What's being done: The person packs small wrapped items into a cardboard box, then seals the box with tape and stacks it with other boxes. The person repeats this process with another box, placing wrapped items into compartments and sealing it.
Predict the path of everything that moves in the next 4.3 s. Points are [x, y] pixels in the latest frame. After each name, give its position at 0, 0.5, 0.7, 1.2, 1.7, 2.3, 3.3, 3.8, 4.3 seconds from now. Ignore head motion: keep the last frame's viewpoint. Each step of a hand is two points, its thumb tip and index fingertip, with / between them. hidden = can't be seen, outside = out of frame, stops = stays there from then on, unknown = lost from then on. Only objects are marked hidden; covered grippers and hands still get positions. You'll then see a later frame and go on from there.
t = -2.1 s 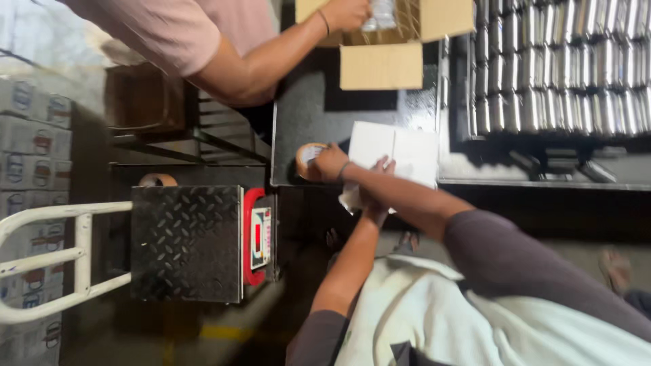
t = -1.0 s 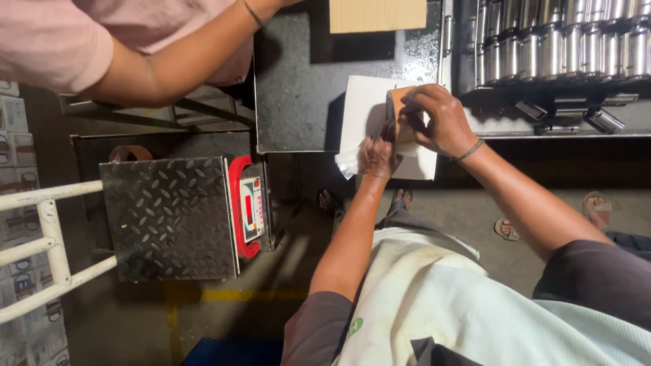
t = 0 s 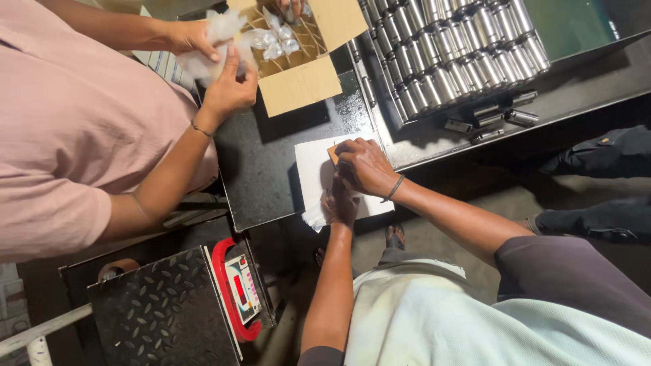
brown tape roll: [341, 158] [353, 158] [354, 158] [354, 160] [366, 165] [354, 221] [355, 225] [270, 197] hidden
white carton: [341, 178] [341, 178] [341, 178] [341, 178] [341, 178] [341, 178] [341, 178] [341, 174] [256, 258]
bundle of plastic bags: [321, 215] [327, 208] [329, 208] [329, 211] [331, 214] [344, 225] [319, 270] [337, 229] [301, 302]
left hand: [356, 196]/[340, 169] [358, 191]/[348, 181] [358, 184]/[350, 180] [361, 190]/[348, 174] [372, 195]/[343, 178] [372, 224]/[358, 225] [323, 254]/[322, 255] [317, 195]/[323, 197] [302, 293]/[300, 286]
right hand: [341, 173]/[343, 160] [359, 234]/[349, 225] [384, 190]/[380, 187] [380, 162]/[379, 142] [354, 144]/[350, 139] [303, 157]/[312, 142] [326, 226]/[332, 229] [350, 144]/[346, 135] [222, 197]/[233, 196]

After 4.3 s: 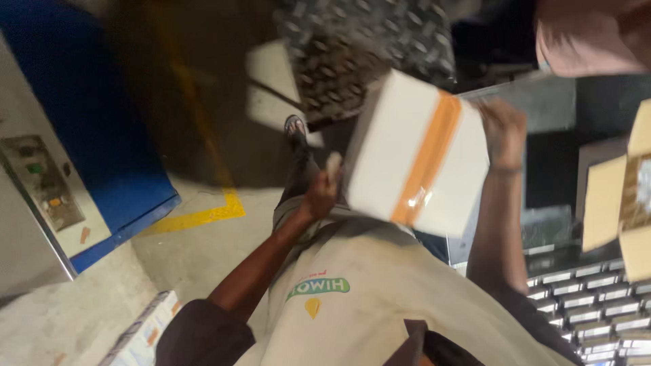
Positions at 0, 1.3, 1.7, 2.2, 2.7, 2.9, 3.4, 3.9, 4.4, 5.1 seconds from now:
white carton: [422, 158] [316, 179] outside outside outside outside hidden hidden hidden hidden
bundle of plastic bags: [333, 171] [295, 179] [312, 357] outside outside [247, 364] [172, 319] [196, 245] [257, 164] [455, 142]
open cardboard box with dividers: [631, 193] hidden hidden hidden hidden hidden hidden hidden hidden [631, 93]
left hand: [344, 175]/[348, 170] [314, 177]/[314, 172] [301, 347]/[305, 338] outside outside outside [192, 324]/[191, 323] [217, 246]/[214, 243] [274, 162]/[277, 161] [462, 148]/[460, 137]
right hand: [481, 102]/[476, 114] [331, 113]/[321, 104] outside outside outside outside outside [335, 317]/[332, 316] [465, 165]/[466, 161] [572, 130]/[601, 130]

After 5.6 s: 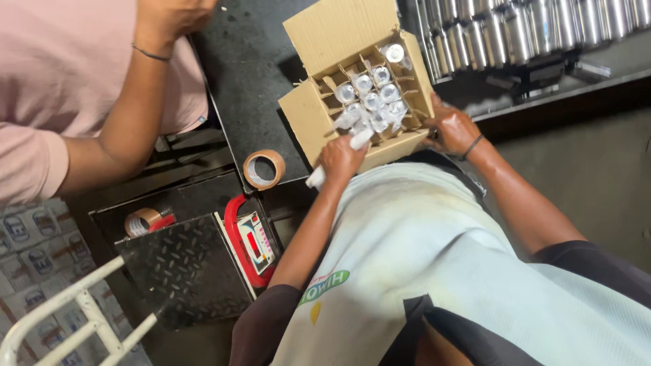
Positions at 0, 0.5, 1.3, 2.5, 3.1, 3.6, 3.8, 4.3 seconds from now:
bundle of plastic bags: [341, 155] [341, 157] [333, 157] [374, 135] [375, 123] [400, 135] [348, 162] [365, 153]
steel cylinder: hidden hidden hidden hidden [528, 25] [431, 110] [437, 139] hidden
clear plastic bag: hidden hidden hidden [421, 119] [401, 118] [420, 125] [408, 133] hidden
left hand: [365, 138]/[353, 137] [367, 145]/[352, 147] [343, 134]/[336, 138] [386, 110]/[389, 108] [390, 118]/[386, 123] [406, 122]/[410, 115] [360, 133]/[359, 133] [361, 141]/[358, 127]
right hand: [420, 143]/[422, 125] [423, 123]/[426, 113] [410, 107]/[407, 103] [413, 109]/[417, 110] [492, 56]/[523, 41] [434, 123]/[424, 117] [419, 144]/[420, 123] [387, 142]/[390, 128]

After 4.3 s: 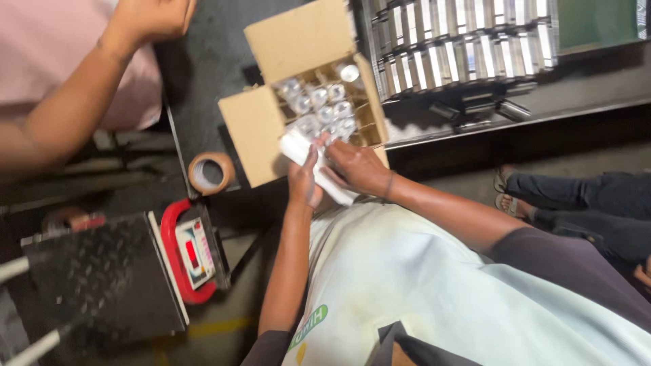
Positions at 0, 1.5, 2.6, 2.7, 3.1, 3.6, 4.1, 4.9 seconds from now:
bundle of plastic bags: [315, 166] [356, 153] [317, 165] [313, 160] [328, 134] [322, 144] [339, 136] [367, 160]
steel cylinder: hidden hidden hidden hidden hidden [460, 64] [428, 69] [381, 130]
clear plastic bag: hidden hidden hidden [335, 140] [367, 141] [345, 142] [358, 130] [353, 136]
left hand: [312, 153]/[310, 141] [346, 143]/[348, 141] [309, 147]/[315, 135] [319, 139]/[326, 129] [347, 131]/[345, 127] [333, 142]/[324, 141] [351, 134]/[342, 137] [372, 163]/[371, 144]
right hand: [335, 155]/[338, 142] [360, 147]/[355, 135] [323, 138]/[326, 135] [335, 136]/[339, 129] [368, 135]/[369, 121] [428, 94]/[459, 67] [415, 89]/[433, 97] [373, 136]/[382, 125]

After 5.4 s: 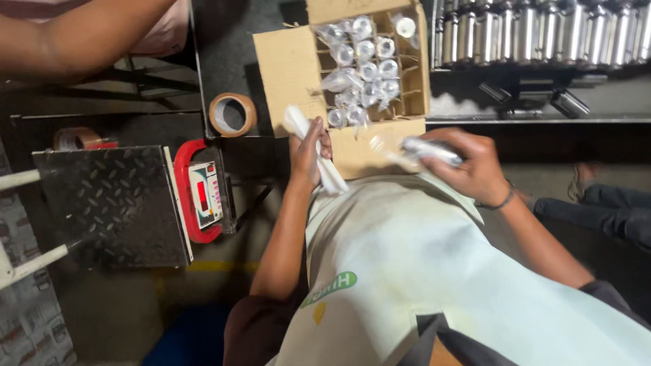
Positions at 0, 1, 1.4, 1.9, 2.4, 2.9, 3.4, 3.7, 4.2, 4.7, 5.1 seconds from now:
bundle of plastic bags: [314, 149] [379, 106] [379, 100] [359, 134] [340, 142] [365, 103] [349, 107] [373, 102] [395, 127] [339, 142] [338, 135]
steel cylinder: hidden hidden [504, 41] [425, 146] [385, 112] hidden hidden hidden hidden hidden hidden
steel cylinder: hidden hidden hidden hidden hidden hidden hidden [504, 38] [437, 108] [404, 114] hidden
clear plastic bag: hidden [410, 117] [409, 95] [397, 138] [385, 112] hidden hidden hidden hidden hidden hidden
clear plastic bag: hidden hidden hidden hidden hidden [397, 128] [383, 109] [406, 99] [408, 114] [402, 116] hidden
left hand: [325, 120]/[326, 129] [391, 113]/[384, 107] [392, 99]/[380, 100] [363, 112]/[365, 110] [352, 127]/[354, 123] [386, 113]/[384, 111] [363, 109]/[356, 108] [391, 98]/[381, 99] [409, 118]/[409, 106] [349, 117]/[347, 118] [344, 111]/[350, 105]
right hand: [421, 151]/[423, 134] [436, 114]/[443, 82] [489, 63]/[493, 75] [418, 122]/[400, 118] [393, 138]/[396, 101] [422, 120]/[427, 102] [462, 86]/[498, 60] [471, 61]/[500, 54] [423, 120]/[416, 121] [411, 130]/[399, 110] [379, 117]/[385, 99]

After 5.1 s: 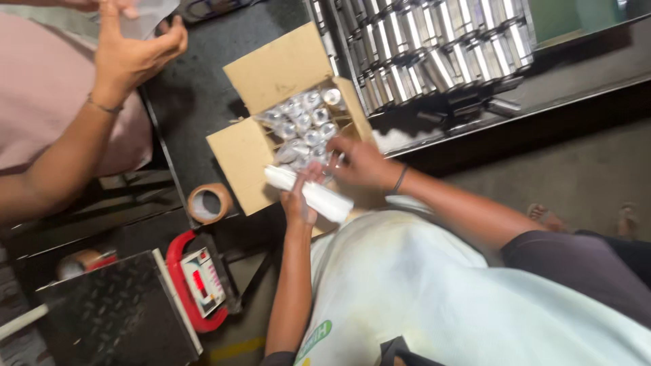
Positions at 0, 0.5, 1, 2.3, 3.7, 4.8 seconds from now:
bundle of plastic bags: [309, 194] [341, 178] [330, 154] [321, 188] [321, 155] [311, 201]
steel cylinder: hidden hidden [400, 123] [353, 138] hidden hidden
steel cylinder: hidden hidden hidden hidden [421, 83] [346, 110]
clear plastic bag: hidden [362, 180] [354, 149] [356, 143] hidden hidden
clear plastic bag: hidden hidden hidden hidden [353, 153] [347, 115]
left hand: [307, 172]/[312, 165] [352, 164]/[346, 165] [345, 155]/[338, 155] [325, 175]/[332, 167] [333, 156]/[327, 158] [315, 179]/[315, 179]
right hand: [337, 169]/[338, 153] [371, 174]/[368, 142] [414, 123]/[414, 136] [362, 137]/[353, 131] [416, 100]/[438, 93] [356, 125]/[345, 110]

